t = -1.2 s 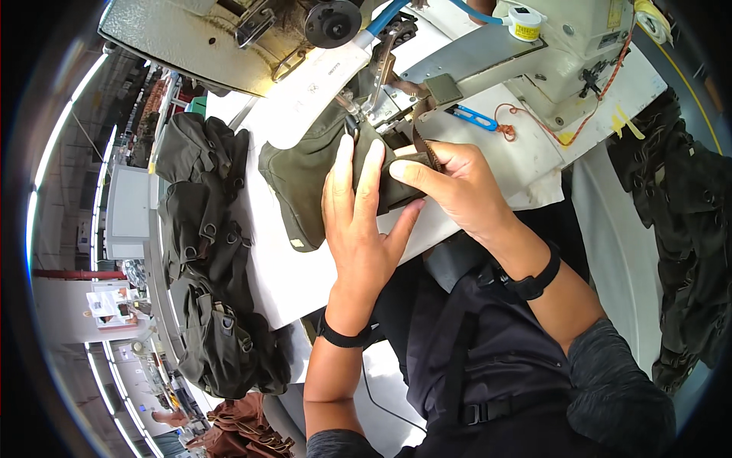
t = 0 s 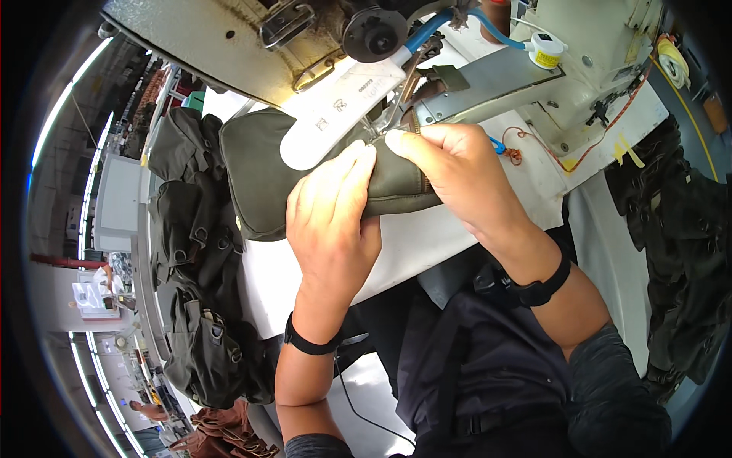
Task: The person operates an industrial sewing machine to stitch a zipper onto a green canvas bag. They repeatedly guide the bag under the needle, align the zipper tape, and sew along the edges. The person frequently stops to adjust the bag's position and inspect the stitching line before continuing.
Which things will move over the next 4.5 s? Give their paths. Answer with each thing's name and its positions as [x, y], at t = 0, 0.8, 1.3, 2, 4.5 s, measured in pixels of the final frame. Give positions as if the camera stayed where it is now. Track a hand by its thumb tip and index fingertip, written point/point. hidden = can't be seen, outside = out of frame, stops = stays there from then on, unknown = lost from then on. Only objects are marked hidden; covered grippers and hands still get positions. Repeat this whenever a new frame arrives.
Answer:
left hand: [353, 206]/[373, 152] [360, 204]/[374, 150] [352, 200]/[369, 160] [358, 198]/[370, 171] [354, 194]/[381, 147]
right hand: [397, 137]/[423, 173] [405, 134]/[396, 121] [396, 102]/[400, 127] [405, 167]/[395, 135] unknown

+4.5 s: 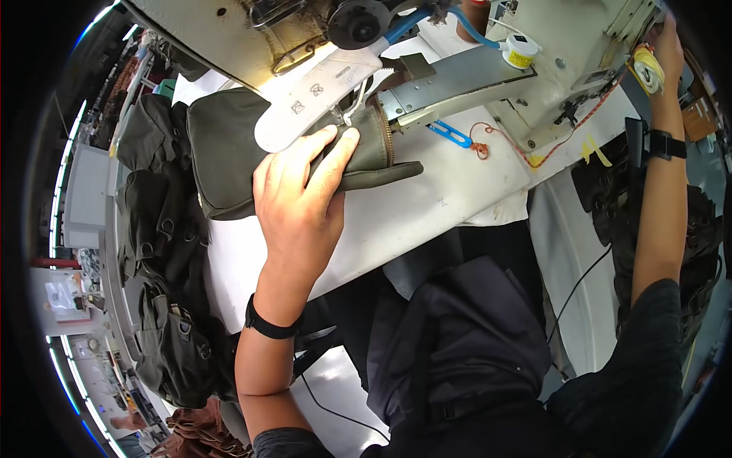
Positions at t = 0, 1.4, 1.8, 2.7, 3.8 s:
green canvas zipper bag: [292, 155] [302, 145] [360, 103] [371, 105] [366, 109]
left hand: [322, 183]/[351, 136] [402, 193]/[310, 139] [329, 158]/[318, 97] [335, 161]/[347, 139] [324, 156]/[336, 136]

